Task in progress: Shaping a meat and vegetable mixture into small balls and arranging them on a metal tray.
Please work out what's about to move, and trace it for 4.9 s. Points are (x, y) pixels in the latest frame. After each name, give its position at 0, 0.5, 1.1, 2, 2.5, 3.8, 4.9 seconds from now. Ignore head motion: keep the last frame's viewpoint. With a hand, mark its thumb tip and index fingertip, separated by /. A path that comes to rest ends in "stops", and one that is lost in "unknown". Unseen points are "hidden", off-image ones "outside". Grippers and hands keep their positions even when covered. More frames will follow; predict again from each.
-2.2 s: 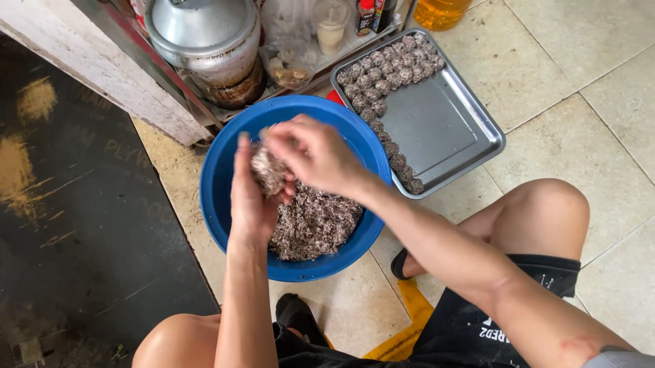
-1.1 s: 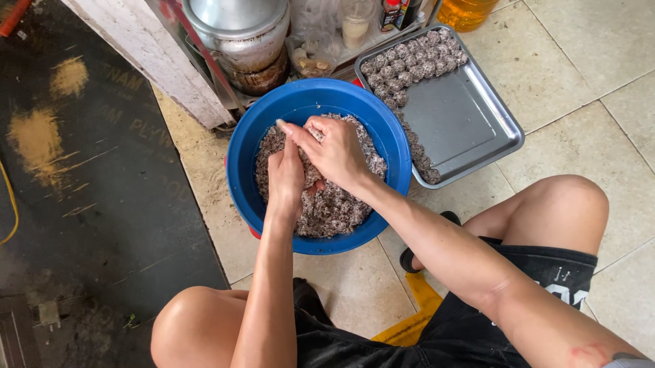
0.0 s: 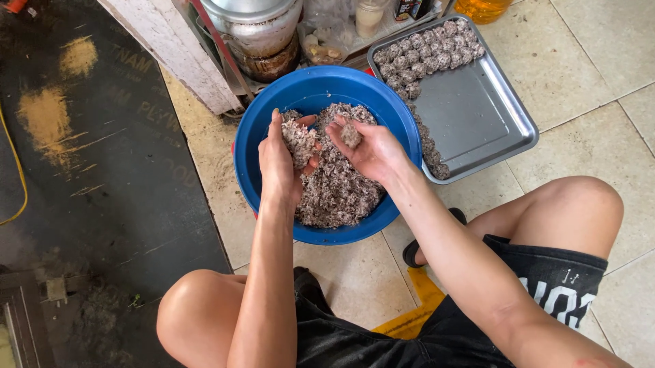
handful of meat mixture: (299, 142) (300, 142) (302, 138) (318, 141) (321, 144) (301, 138) (296, 137)
small speckled meatball: (350, 134) (362, 141) (426, 86) (425, 81) stops
left hand: (273, 112)/(313, 119) (278, 112)/(315, 120) (280, 109)/(316, 116) (291, 109)/(327, 122) (293, 111)/(321, 148) (283, 110)/(308, 118) (278, 111)/(302, 118)
right hand: (356, 114)/(342, 118) (362, 108)/(359, 131) (424, 58)/(416, 75) (383, 82)/(381, 72) (305, 123)/(319, 135) (353, 107)/(353, 125) (353, 129)/(338, 130)

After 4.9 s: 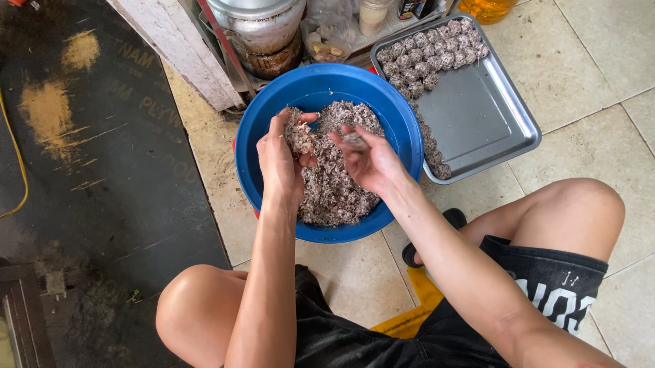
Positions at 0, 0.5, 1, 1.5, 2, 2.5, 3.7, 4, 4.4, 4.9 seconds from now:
handful of meat mixture: (300, 137) (301, 138) (302, 136) (305, 131) (306, 129) (307, 131) (340, 112) (340, 124) (350, 118) (369, 129)
small speckled meatball: (354, 142) (361, 140) (383, 135) (456, 90) (456, 81) (438, 81) (432, 78) stops
left hand: (283, 111)/(307, 118) (284, 111)/(309, 119) (285, 110)/(309, 117) (289, 105)/(304, 105) (289, 106)/(306, 107) (294, 106)/(314, 114) (298, 116)/(321, 112) (330, 135)/(329, 120) (336, 138)/(334, 127) (300, 123)/(298, 117)
right hand: (357, 130)/(342, 131) (373, 106)/(360, 129) (381, 102)/(382, 123) (468, 62)/(462, 81) (466, 58)/(455, 72) (434, 72)/(433, 76) (326, 127)/(325, 103) (331, 102)/(334, 121) (323, 110)/(335, 125) (367, 104)/(356, 112)

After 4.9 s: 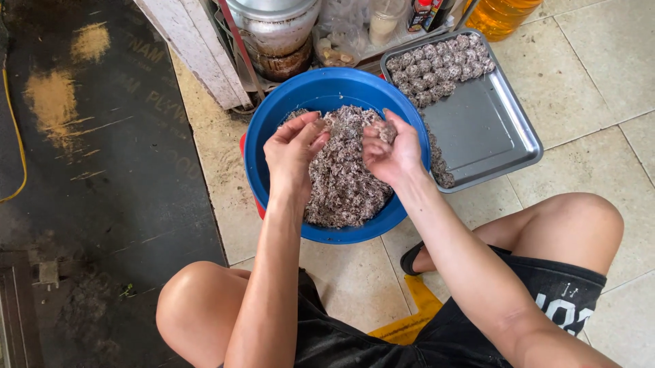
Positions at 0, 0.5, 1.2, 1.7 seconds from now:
handful of meat mixture: (384, 132) (387, 140) (374, 130) (452, 88)
right hand: (383, 108)/(372, 115) (384, 105)/(385, 129) (389, 100)/(371, 114) (470, 58)/(454, 80)

